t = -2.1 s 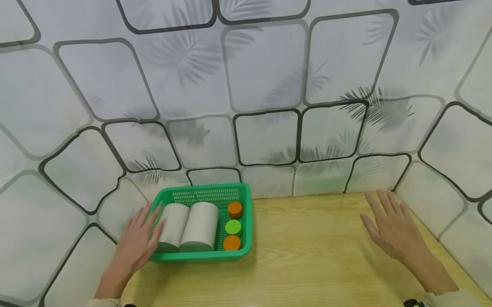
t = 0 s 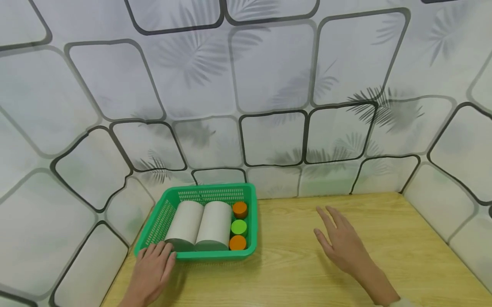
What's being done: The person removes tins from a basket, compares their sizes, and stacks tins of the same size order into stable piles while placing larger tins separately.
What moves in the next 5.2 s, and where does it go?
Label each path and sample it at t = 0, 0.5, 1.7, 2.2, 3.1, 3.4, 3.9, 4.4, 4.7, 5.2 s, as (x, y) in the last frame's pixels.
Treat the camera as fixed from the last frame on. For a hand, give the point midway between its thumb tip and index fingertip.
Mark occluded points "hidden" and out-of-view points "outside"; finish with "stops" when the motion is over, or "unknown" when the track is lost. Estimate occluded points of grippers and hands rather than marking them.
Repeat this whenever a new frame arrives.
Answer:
right hand: (316, 219) (296, 219) (249, 222) (235, 229) (230, 239) (230, 240) (231, 232) stops

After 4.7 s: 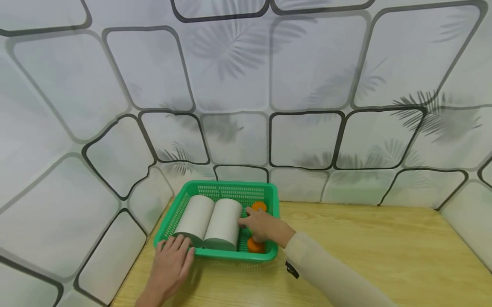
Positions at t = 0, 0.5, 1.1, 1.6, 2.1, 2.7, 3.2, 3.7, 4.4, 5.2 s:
green round tin: (256, 229) (255, 229) (253, 228) (261, 223) (276, 224) (300, 224) (315, 216) (325, 213) (320, 211) (321, 214)
right hand: (248, 232) (249, 235) (251, 231) (258, 224) (272, 224) (295, 224) (308, 217) (318, 213) (313, 211) (314, 214)

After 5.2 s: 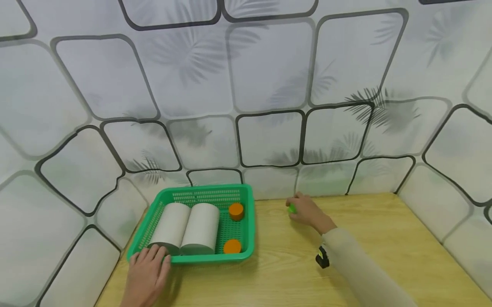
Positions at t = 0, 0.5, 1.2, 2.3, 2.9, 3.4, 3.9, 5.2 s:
orange round tin: (233, 247) (233, 247) (233, 247) (233, 247) (233, 247) (228, 248) (228, 247) (232, 232)
right hand: (287, 209) (282, 204) (252, 213) (228, 244) (227, 249) (227, 246) (226, 242) (230, 233)

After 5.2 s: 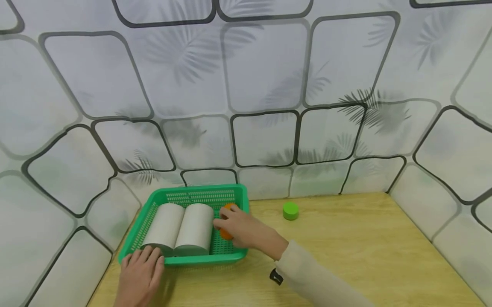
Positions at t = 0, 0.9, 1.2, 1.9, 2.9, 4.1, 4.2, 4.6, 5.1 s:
orange round tin: (227, 233) (243, 222) (252, 221) (270, 218) (301, 208) (294, 204) stops
right hand: (225, 233) (239, 221) (249, 221) (265, 218) (295, 208) (288, 204) stops

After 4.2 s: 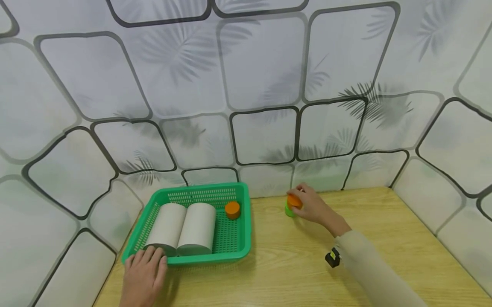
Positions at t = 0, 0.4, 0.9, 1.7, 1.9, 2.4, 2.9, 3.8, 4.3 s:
right hand: (289, 201) (286, 201) (287, 200) (275, 198) (267, 200) (247, 201) (236, 205) (223, 208) (219, 210)

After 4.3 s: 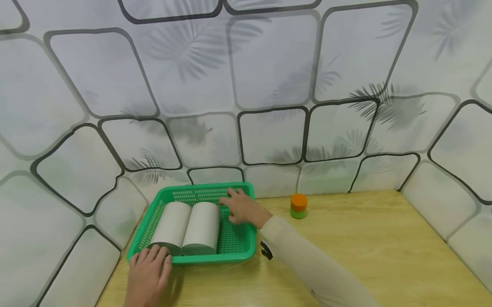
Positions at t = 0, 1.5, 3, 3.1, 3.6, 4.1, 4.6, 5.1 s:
orange round tin: hidden (226, 211) (242, 213) (245, 214) (267, 206) (290, 198) (303, 191) (305, 190)
right hand: (224, 210) (229, 217) (240, 214) (244, 214) (265, 207) (286, 199) (297, 194) (298, 194)

